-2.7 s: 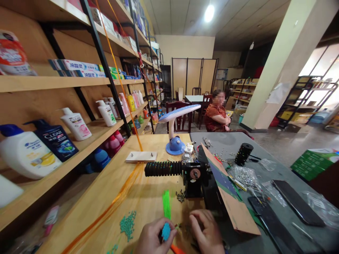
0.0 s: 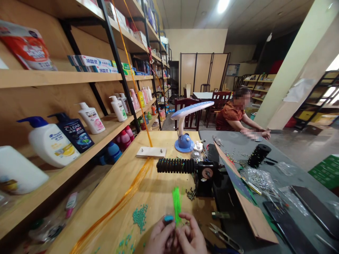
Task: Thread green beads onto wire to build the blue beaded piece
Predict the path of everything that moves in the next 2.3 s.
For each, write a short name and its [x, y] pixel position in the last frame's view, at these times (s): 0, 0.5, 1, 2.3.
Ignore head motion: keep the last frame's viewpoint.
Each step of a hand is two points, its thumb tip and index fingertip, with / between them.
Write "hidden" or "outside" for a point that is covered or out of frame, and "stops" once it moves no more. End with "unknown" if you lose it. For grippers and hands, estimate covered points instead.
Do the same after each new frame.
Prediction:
blue beaded piece: hidden [170, 220] [171, 221] [155, 208]
right hand: [177, 226]/[178, 216] [178, 223]/[178, 215] [180, 221]/[180, 215] [170, 214]/[171, 221]

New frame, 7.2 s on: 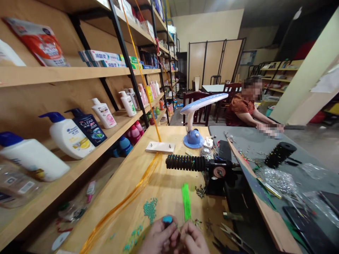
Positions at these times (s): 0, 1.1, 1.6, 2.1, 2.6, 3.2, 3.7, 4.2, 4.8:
blue beaded piece: [167, 220] hidden [173, 224] [170, 222] [174, 216] [177, 224] [179, 226] [180, 226] [180, 223]
right hand: [178, 230]/[181, 239] [178, 230]/[184, 239] [182, 228]/[184, 239] [183, 228]/[182, 235] [188, 222]/[183, 218] [198, 219]/[197, 226] [188, 230]/[194, 239] [188, 234]/[195, 240] [188, 230]/[193, 237]

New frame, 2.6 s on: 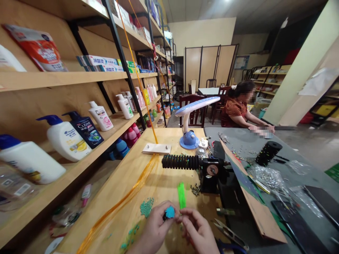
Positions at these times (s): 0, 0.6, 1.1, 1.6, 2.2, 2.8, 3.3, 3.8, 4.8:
blue beaded piece: [169, 212] [173, 221] [175, 222] [175, 222] [175, 219] [177, 219] [168, 208] [179, 223] [174, 218]
left hand: [181, 213]/[178, 220] [185, 226]/[182, 227] [186, 228]/[184, 228] [184, 230]/[185, 231] [188, 227]/[182, 228] [192, 227]/[183, 229] [175, 205]/[175, 209] [187, 222]/[190, 222] [185, 224]/[182, 222]
right hand: [183, 218]/[178, 215] [192, 214]/[192, 222] [184, 226]/[189, 235] [183, 230]/[190, 236] [183, 226]/[188, 232] [185, 227]/[187, 234] [187, 224]/[191, 229] [190, 217]/[191, 224] [189, 219]/[188, 225]

